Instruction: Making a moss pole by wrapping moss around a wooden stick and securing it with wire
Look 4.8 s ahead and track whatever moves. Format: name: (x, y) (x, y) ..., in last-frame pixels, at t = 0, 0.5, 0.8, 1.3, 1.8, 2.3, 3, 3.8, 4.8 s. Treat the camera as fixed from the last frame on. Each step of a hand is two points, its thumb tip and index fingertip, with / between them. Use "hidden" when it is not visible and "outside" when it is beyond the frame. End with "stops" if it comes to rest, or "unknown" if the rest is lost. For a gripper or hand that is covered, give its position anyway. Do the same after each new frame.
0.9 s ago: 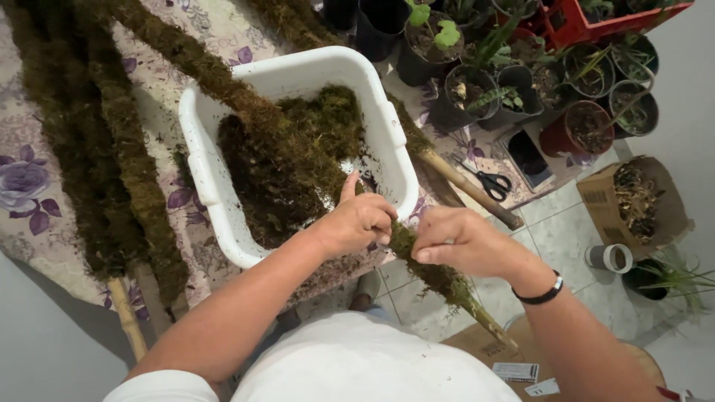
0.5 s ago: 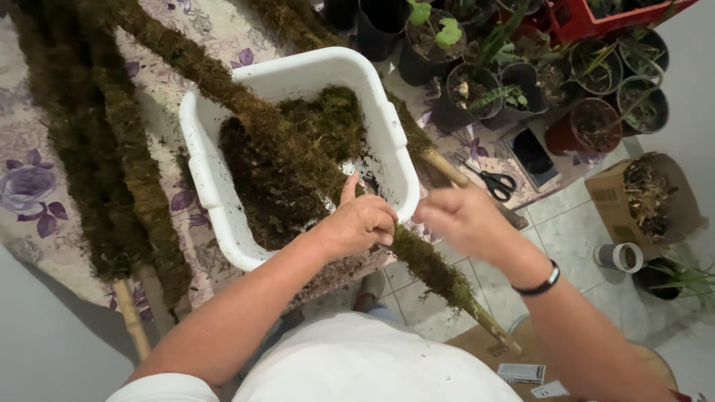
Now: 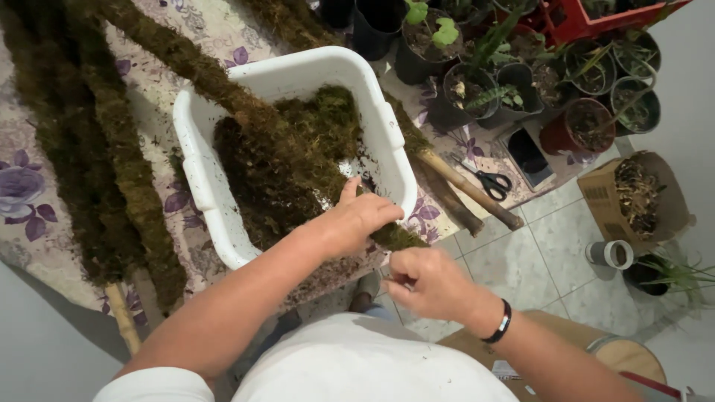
moss-wrapped wooden pole: (290, 153) (291, 148) (290, 150) (290, 160) (275, 151) (278, 149) (294, 147) (314, 152) (325, 180)
left hand: (368, 241)/(397, 218) (363, 221)/(390, 227) (349, 232)/(371, 221) (351, 234)/(371, 209) (369, 245)/(361, 209) (374, 237)/(383, 203) (383, 245)/(389, 217) (405, 241)/(410, 225) (399, 234)/(402, 242)
right hand: (386, 285)/(401, 285) (401, 280)/(418, 282) (393, 263)/(408, 275) (387, 263)/(400, 271) (358, 249)/(377, 249) (380, 274)/(382, 276) (405, 282)/(405, 277) (427, 248)/(460, 245) (521, 287)/(565, 294)

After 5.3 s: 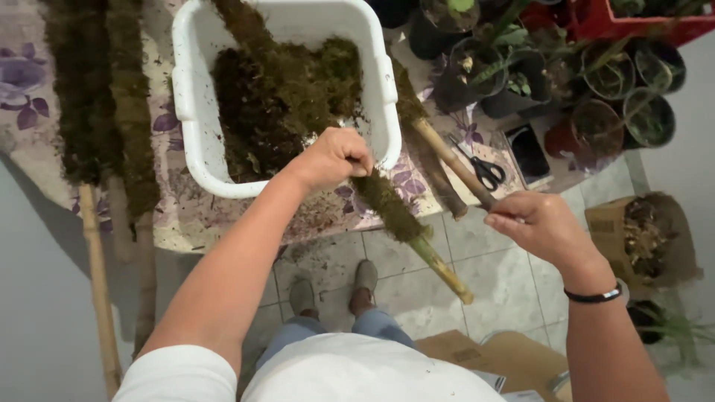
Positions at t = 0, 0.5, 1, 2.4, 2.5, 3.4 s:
moss-wrapped wooden pole: (299, 98) (302, 98) (292, 95) (288, 93) (287, 90) (305, 75)
left hand: (367, 174)/(368, 178) (378, 169)/(375, 165) (376, 167)/(375, 163) (365, 155)/(373, 145) (360, 151)/(373, 139) (340, 105)/(307, 75)
right hand: (488, 220)/(490, 221) (373, 179)/(368, 135) (408, 148)/(413, 160) (371, 194)/(362, 189) (367, 197)/(358, 192) (365, 207)/(358, 193)

